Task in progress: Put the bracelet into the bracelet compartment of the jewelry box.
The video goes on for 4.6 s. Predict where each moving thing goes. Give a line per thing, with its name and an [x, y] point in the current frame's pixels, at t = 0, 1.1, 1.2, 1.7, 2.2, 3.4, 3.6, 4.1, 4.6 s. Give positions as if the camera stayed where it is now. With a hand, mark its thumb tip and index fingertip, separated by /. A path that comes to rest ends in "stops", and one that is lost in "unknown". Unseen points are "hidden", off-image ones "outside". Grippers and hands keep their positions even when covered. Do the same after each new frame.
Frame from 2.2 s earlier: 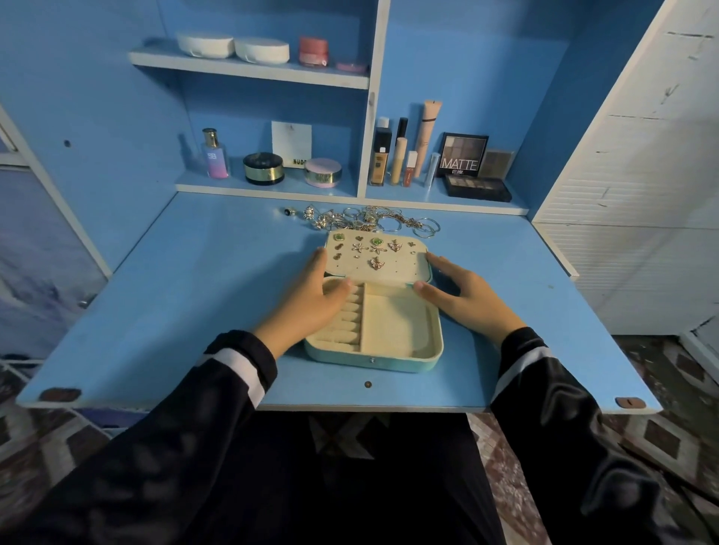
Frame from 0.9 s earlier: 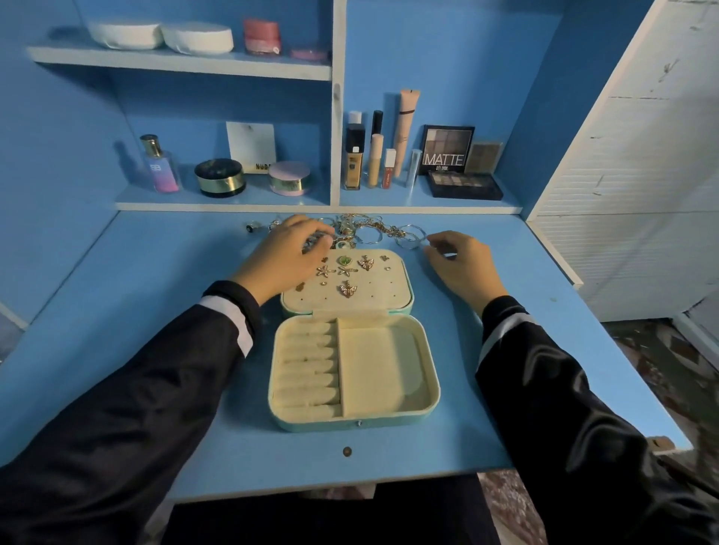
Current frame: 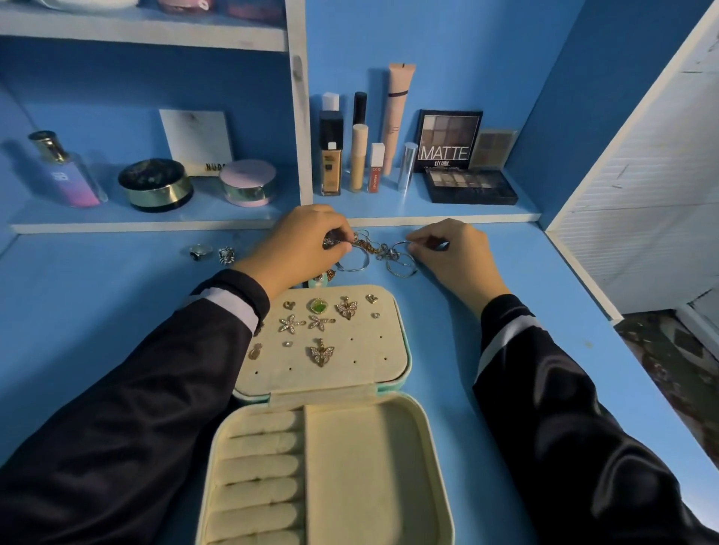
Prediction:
large silver hoop bracelet: [353, 258] [348, 256] [348, 256] [344, 257] [346, 252] [343, 422] [346, 450] [340, 463] [341, 451]
large silver hoop bracelet: [404, 254] [410, 254] [410, 252] [408, 241] [407, 244] [411, 314] [413, 322] [412, 332] [411, 337]
left hand: [348, 242]/[351, 237] [336, 239]/[346, 239] [333, 237]/[346, 237] [336, 232]/[346, 232] [345, 226]/[354, 234] [346, 376]/[364, 385] [355, 405]/[374, 415] [356, 430]/[371, 418] [340, 411]/[351, 418]
right hand: [413, 243]/[411, 235] [423, 237]/[414, 238] [424, 235]/[415, 236] [420, 226]/[413, 224] [422, 228]/[419, 224] [437, 297]/[430, 290] [438, 304]/[432, 298] [439, 315]/[434, 311] [440, 321]/[432, 314]

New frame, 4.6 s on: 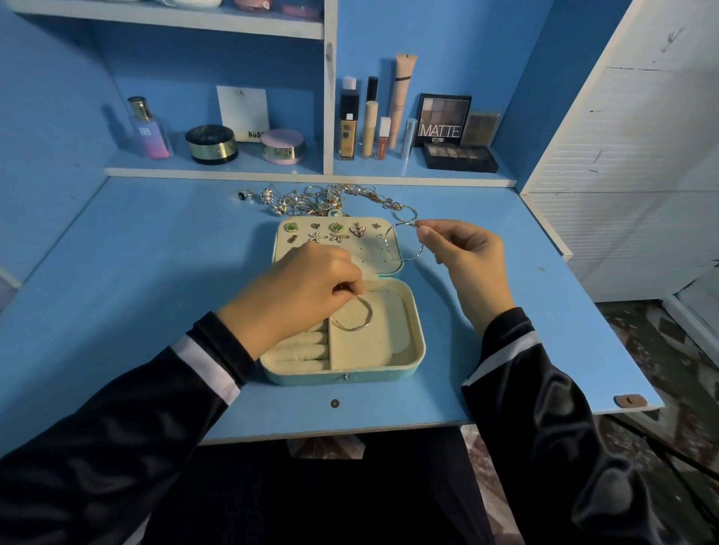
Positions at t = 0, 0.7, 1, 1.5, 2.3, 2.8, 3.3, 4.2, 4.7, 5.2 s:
large silver hoop bracelet: [403, 240] [386, 300] [387, 312] stops
twisted metal hoop bracelet: hidden hidden hidden hidden hidden [331, 194] [333, 194] [335, 185] [342, 183] [329, 195]
left hand: [351, 289]/[359, 294] [331, 261]/[337, 238] [330, 263]/[336, 243] [329, 262]/[336, 244] [321, 192]/[327, 188] [322, 183]/[329, 185] [322, 189]/[326, 189] [331, 169]/[334, 169] [338, 167]/[344, 167] [328, 185]/[334, 178]
right hand: [424, 228]/[419, 227] [389, 281]/[384, 279] [383, 293]/[374, 290] [387, 289]/[373, 293] [419, 205]/[416, 202] [416, 207]/[411, 204] [417, 206]/[412, 203] [422, 196]/[420, 200] [426, 195]/[421, 192] [425, 199]/[422, 193]

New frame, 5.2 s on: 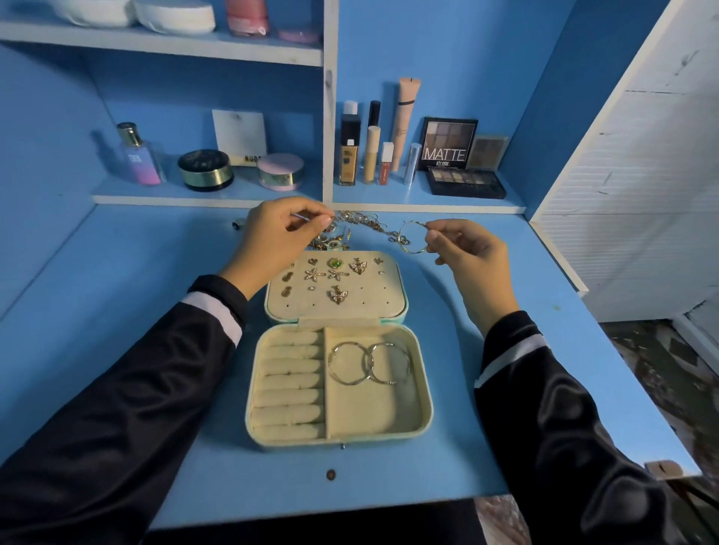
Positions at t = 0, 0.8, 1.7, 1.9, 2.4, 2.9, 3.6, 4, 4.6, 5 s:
twisted metal hoop bracelet: [328, 230] [348, 364] [349, 388] stops
twisted metal hoop bracelet: [413, 237] [412, 280] [403, 286] [406, 285] [389, 357] [390, 384] [396, 387] stops
left hand: [326, 219]/[333, 212] [355, 333]/[363, 328] [361, 368]/[371, 365] [357, 343]/[367, 337] [316, 296]/[313, 262] [315, 296]/[313, 262] [291, 232]/[298, 222] [299, 217]/[304, 213] [304, 231]/[310, 230] [297, 230]/[303, 231]
right hand: [431, 235]/[428, 228] [432, 275]/[427, 268] [424, 279]/[421, 272] [426, 280]/[423, 274] [398, 334]/[390, 332] [385, 361]/[372, 363] [379, 251]/[375, 246] [345, 215]/[344, 217] [335, 212]/[328, 213] [325, 215]/[319, 215]

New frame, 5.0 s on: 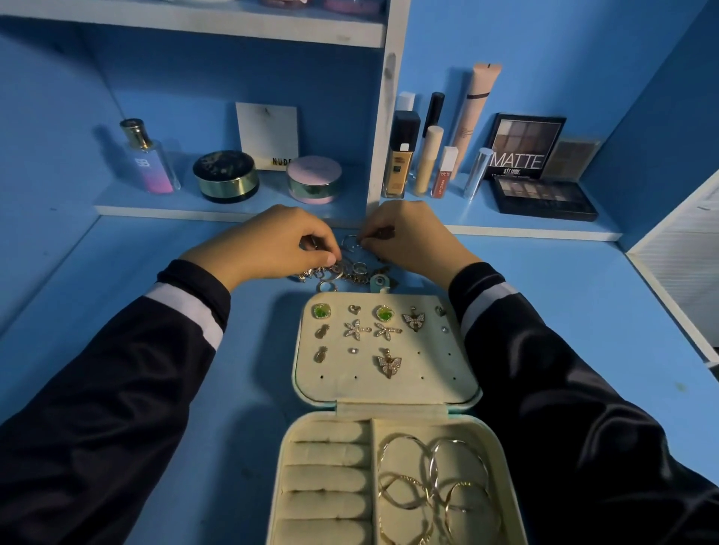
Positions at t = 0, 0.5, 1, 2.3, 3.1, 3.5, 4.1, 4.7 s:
small silver hoop: [330, 270] [334, 270] [334, 263] [348, 255] [436, 535] outside outside outside
small silver hoop: [353, 244] [362, 252] [366, 256] [410, 236] [486, 349] [477, 355] [475, 410] outside
left hand: [333, 258]/[341, 259] [330, 263]/[334, 261] [334, 250]/[335, 252] [335, 250]/[343, 241] [431, 499]/[453, 498] outside [394, 407]/[407, 385] [358, 365]/[355, 310]
right hand: [367, 237]/[359, 237] [372, 239]/[366, 236] [371, 243]/[366, 243] [426, 225]/[419, 223] [503, 336]/[494, 331] [498, 338]/[489, 333] [488, 394]/[482, 389] [465, 534]/[448, 536]

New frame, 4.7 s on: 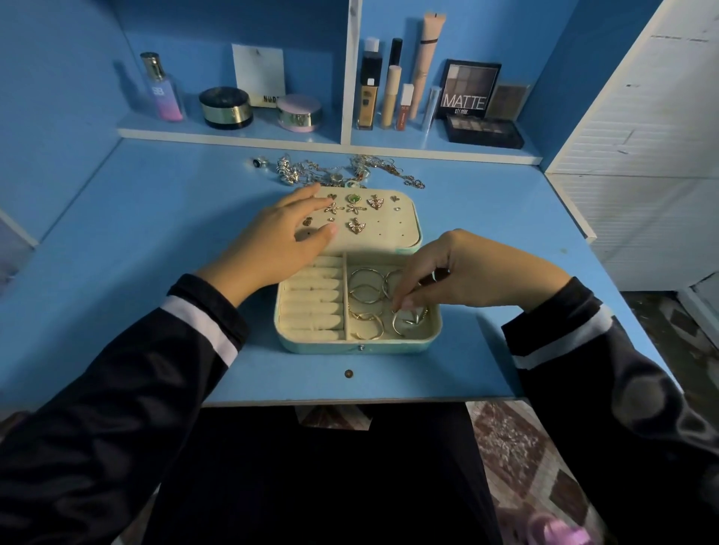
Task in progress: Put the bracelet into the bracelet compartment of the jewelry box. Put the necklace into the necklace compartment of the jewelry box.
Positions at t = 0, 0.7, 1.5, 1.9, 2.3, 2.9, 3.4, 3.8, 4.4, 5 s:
jewelry box's cream hinged earring panel: [358, 220] [358, 220] [355, 221] [355, 221] [357, 207] [359, 202] [365, 235] [362, 269] [360, 280] [360, 280]
left hand: [335, 225]/[333, 194] [322, 220]/[322, 185] [310, 199]/[322, 178] [309, 199]/[320, 180] [304, 175]/[316, 157] [295, 144]/[314, 135] [292, 210]/[315, 188] [295, 279]/[295, 233] [297, 308]/[293, 238] [305, 207]/[314, 186]
right hand: [402, 306]/[390, 304] [410, 226]/[407, 217] [400, 196]/[393, 186] [401, 196]/[393, 187] [415, 177]/[405, 162] [439, 155]/[428, 161] [442, 222]/[430, 204] [428, 292]/[422, 247] [418, 317]/[419, 254] [428, 202]/[424, 201]

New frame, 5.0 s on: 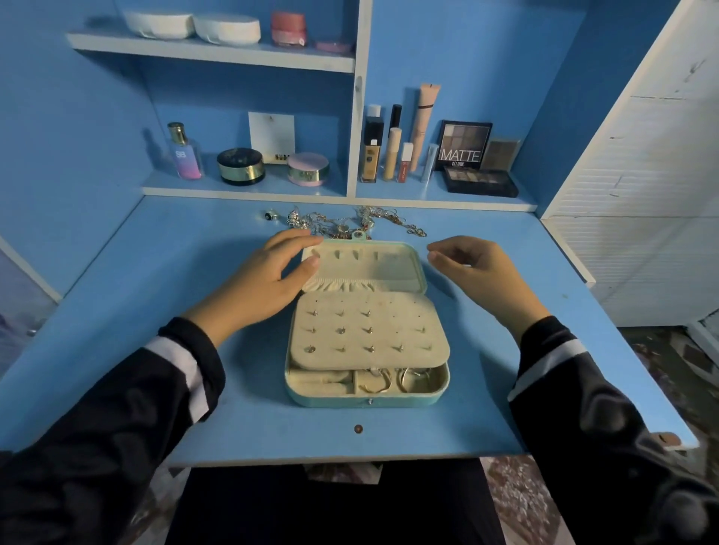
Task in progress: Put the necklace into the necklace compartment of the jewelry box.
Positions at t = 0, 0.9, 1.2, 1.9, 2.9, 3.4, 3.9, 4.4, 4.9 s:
thin silver chain necklace: [381, 214] [381, 214] [381, 214] [385, 214] [390, 212] [385, 201] [390, 203] [395, 202] [392, 190]
left hand: [315, 260]/[323, 239] [356, 216]/[363, 206] [355, 218]/[363, 209] [354, 221]/[362, 213] [357, 218]/[364, 209] [380, 204]/[385, 197] [376, 199]/[378, 196] [367, 208]/[373, 203] [390, 199]/[391, 197]
right hand: [431, 253]/[427, 252] [396, 211]/[395, 213] [406, 210]/[400, 212] [401, 212]/[403, 217] [406, 201]/[402, 203] [390, 182]/[389, 182] [390, 186]/[391, 185] [398, 188]/[394, 185] [397, 162]/[394, 159]

